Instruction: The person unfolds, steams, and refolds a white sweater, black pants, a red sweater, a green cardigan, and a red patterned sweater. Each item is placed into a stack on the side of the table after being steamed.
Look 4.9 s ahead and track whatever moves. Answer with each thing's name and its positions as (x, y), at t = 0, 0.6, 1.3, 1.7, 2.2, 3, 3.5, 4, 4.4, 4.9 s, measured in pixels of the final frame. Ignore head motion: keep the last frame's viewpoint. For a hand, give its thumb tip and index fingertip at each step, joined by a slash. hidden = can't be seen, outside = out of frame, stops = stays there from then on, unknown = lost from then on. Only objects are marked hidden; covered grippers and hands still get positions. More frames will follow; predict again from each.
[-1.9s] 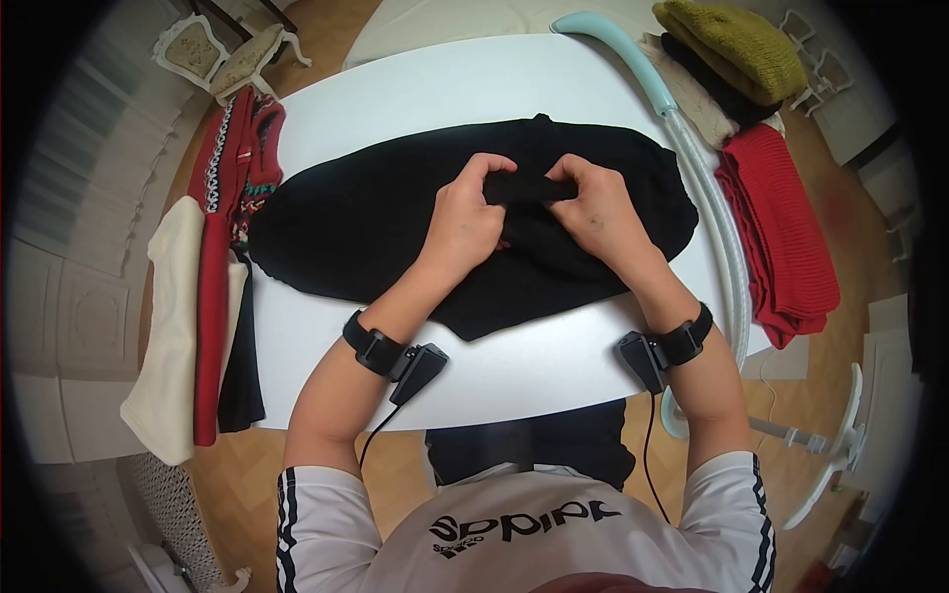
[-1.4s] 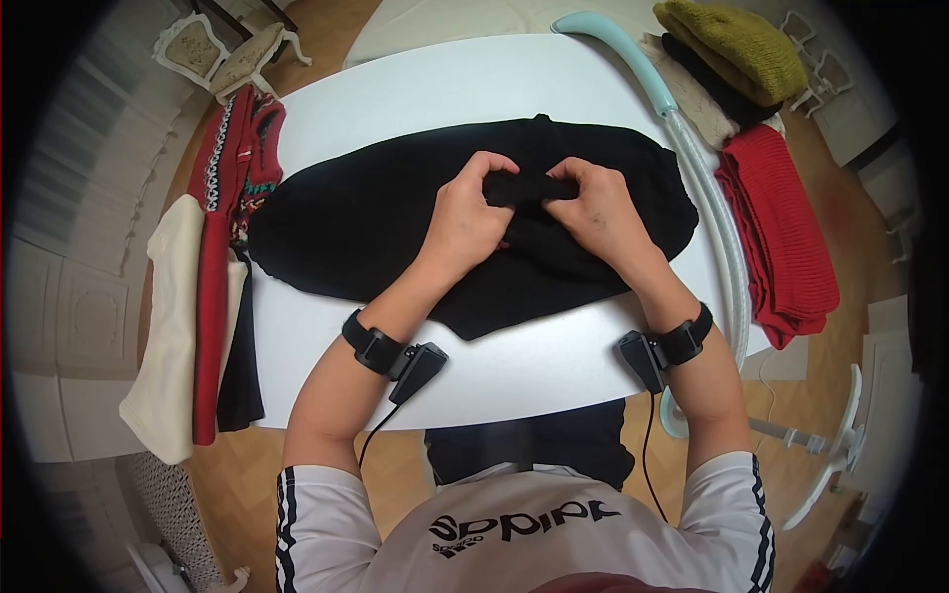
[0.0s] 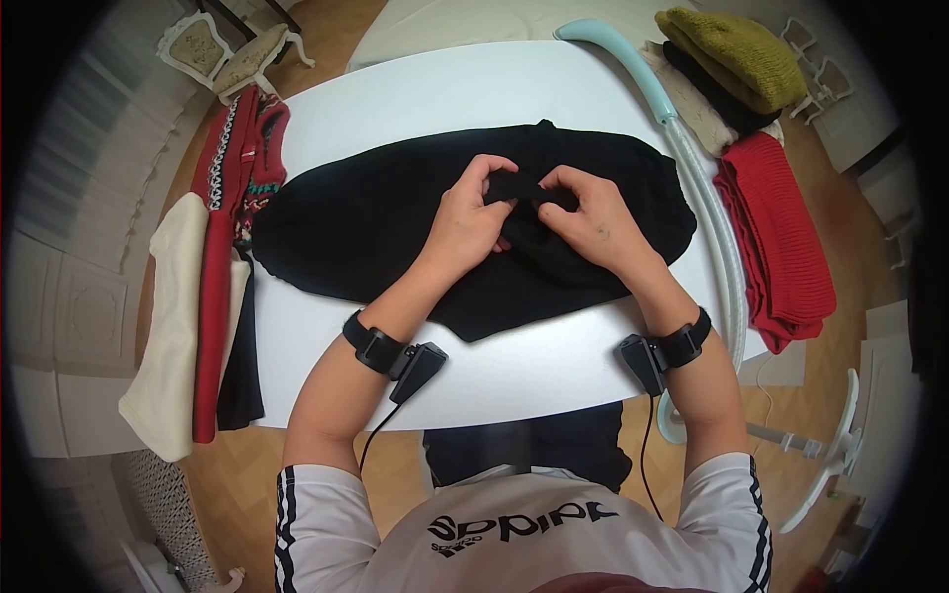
black pants: (504, 233) (484, 227) (479, 223) (478, 223) (476, 224) (490, 228) (478, 228) (512, 206) (455, 221) (468, 220)
left hand: (511, 199)/(513, 172) (432, 138)/(476, 136) (395, 199)/(380, 153) (403, 193)/(388, 129) (361, 195)/(351, 151) (488, 267)/(489, 199) (486, 278)/(489, 202) (548, 218)/(545, 171) (331, 98)/(305, 94) (400, 187)/(353, 172)
right hand: (540, 207)/(545, 189) (534, 209)/(534, 150) (502, 269)/(495, 201) (520, 229)/(520, 186) (529, 206)/(532, 181) (585, 165)/(592, 149) (653, 174)/(678, 160) (746, 123)/(693, 82) (535, 182)/(532, 153) (541, 186)/(558, 167)

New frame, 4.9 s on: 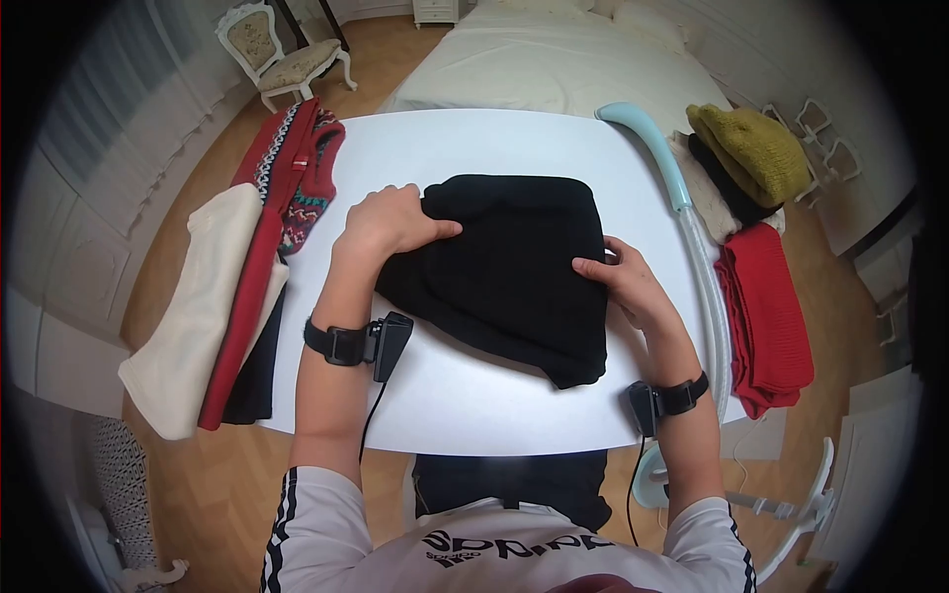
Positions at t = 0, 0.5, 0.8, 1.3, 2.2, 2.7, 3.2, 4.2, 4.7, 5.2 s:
black pants: (504, 274) (504, 261) (505, 260) (511, 256) (481, 152) (262, 101) (274, 109) (289, 133) (293, 140) (293, 140)
left hand: (455, 233)/(409, 209) (451, 227)/(397, 228) (455, 206)/(413, 202) (459, 254)/(443, 236) (418, 126)/(435, 83) (214, 84)/(223, 83) (233, 98)/(236, 89) (295, 165)/(294, 148) (362, 140)/(345, 108) (548, 305)/(539, 271)
right hand: (575, 256)/(587, 240) (601, 236)/(610, 230) (590, 278)/(608, 252) (611, 228)/(631, 207) (610, 226)/(612, 211) (600, 236)/(606, 217) (599, 243)/(600, 223) (595, 246)/(588, 236) (594, 247)/(585, 239) (738, 300)/(760, 270)

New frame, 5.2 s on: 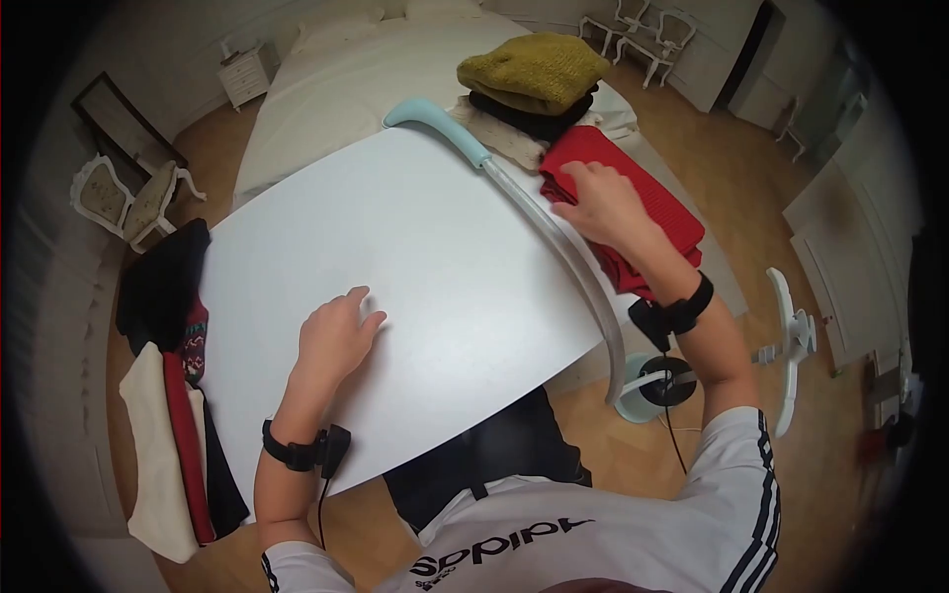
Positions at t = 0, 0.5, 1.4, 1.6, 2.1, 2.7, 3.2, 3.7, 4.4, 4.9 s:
red ribbed sweater: (630, 208) (618, 203) (426, 353) (404, 352) (365, 351) (376, 351) (378, 339) (365, 345) (368, 310) (327, 323)
left hand: (379, 317)/(363, 294) (368, 326)/(356, 305) (405, 336)/(407, 310) (374, 368)/(357, 322) (330, 415)/(322, 361) (260, 251)/(241, 239) (330, 353)/(295, 313) (348, 375)/(333, 339) (327, 277)/(304, 269) (311, 268)/(283, 265)
right hand: (557, 212)/(568, 173) (645, 187)/(655, 163) (439, 328)/(406, 293) (415, 311)/(393, 281) (460, 320)/(437, 293) (437, 384)/(409, 355) (416, 274)/(411, 231) (410, 339)/(391, 298) (404, 213)/(405, 197) (454, 149)/(470, 141)

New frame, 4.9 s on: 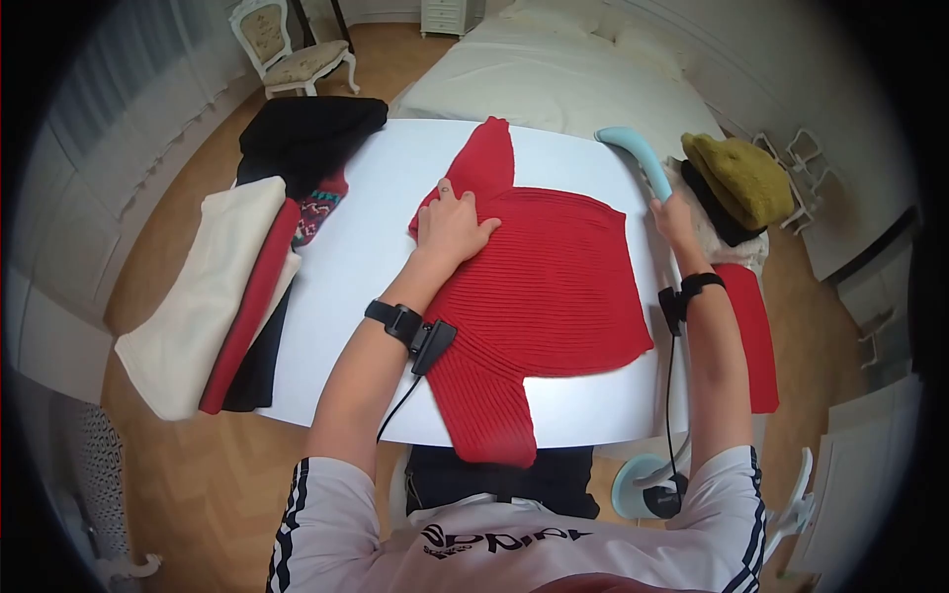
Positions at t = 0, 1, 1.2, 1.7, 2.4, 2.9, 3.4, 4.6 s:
light blue garment steamer wand: (642, 153) (573, 181) (558, 199) (533, 168) (562, 141) (585, 160) (615, 203) (647, 250)
left hand: (495, 221)/(463, 199) (450, 204)/(444, 199) (449, 205)/(440, 204) (433, 203)/(436, 189) (468, 210)/(445, 197) (477, 238)/(446, 182) (469, 245)/(443, 182) (446, 194)/(428, 172)
right hand: (652, 201)/(666, 202) (612, 279)/(625, 219) (599, 283)/(610, 223) (554, 231)/(572, 184) (579, 183)/(595, 156) (632, 215)/(640, 178) (680, 261)/(666, 212) (719, 339)/(721, 286)

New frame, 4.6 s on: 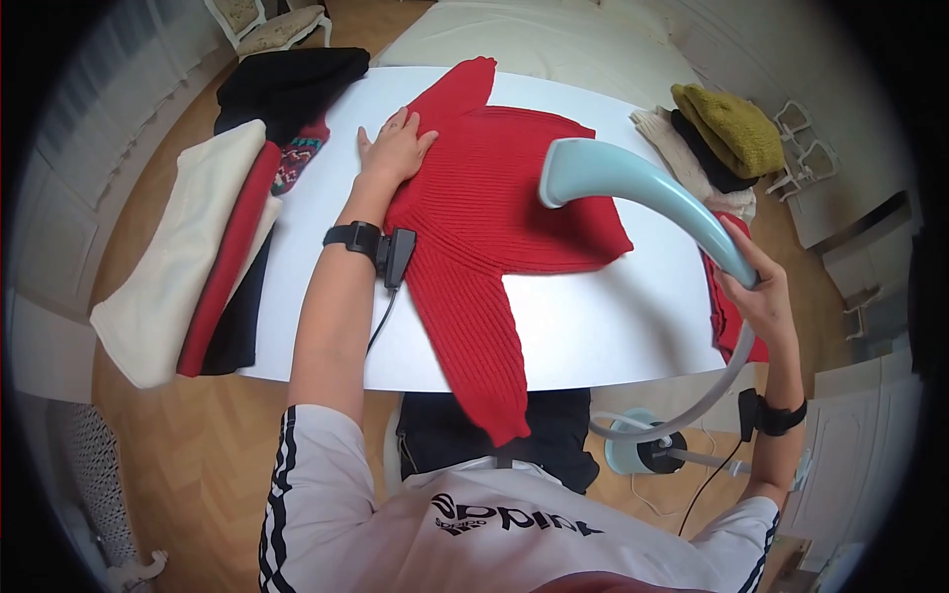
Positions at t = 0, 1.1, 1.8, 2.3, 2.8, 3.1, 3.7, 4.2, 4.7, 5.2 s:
red ribbed sweater: (504, 193) (523, 177) (519, 175) (523, 200) (527, 204) (517, 203) (491, 203) (491, 204) (508, 205) (524, 211)
light blue garment steamer wand: (645, 182) (558, 253) (675, 112) (640, 102) (627, 102) (628, 100) (636, 114) stops
left hand: (433, 133)/(413, 113) (439, 204)/(459, 157) (482, 290)/(484, 237) (439, 391)/(500, 341) (449, 188)/(433, 200) (430, 187)/(399, 176) (438, 187)/(426, 163) (428, 180)/(420, 161) (435, 176)/(386, 158) (437, 287)/(442, 241)
right hand: (722, 274)/(721, 219) (668, 346)/(666, 281) (736, 221)/(743, 173) (659, 142)/(675, 123) (640, 145)/(659, 128) (631, 145)/(644, 121) (478, 84)/(493, 94) (457, 113)/(448, 97) (590, 173)/(602, 152) (609, 263)/(619, 263)

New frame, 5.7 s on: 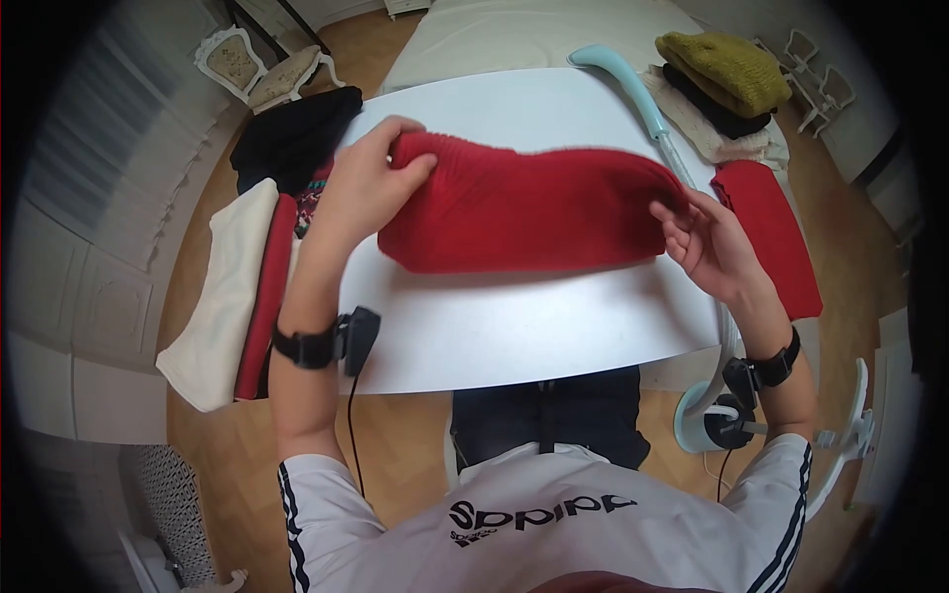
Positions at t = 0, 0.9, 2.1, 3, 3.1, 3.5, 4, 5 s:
red ribbed sweater: (531, 211) (535, 214) (527, 217) (534, 295) (530, 297) (524, 264) (538, 255) (516, 248)
left hand: (428, 168)/(421, 144) (500, 223)/(479, 171) (447, 187)/(446, 172) (411, 378)/(438, 339) (409, 382)/(447, 347) (368, 227)/(387, 200) (416, 224)/(432, 181) (385, 224)/(418, 188)
right hand: (686, 188)/(666, 195) (616, 215)/(650, 178) (603, 216)/(627, 157) (533, 257)/(508, 222) (502, 249)/(478, 205) (539, 202)/(562, 161) (596, 174)/(564, 137) (602, 185)/(563, 157)

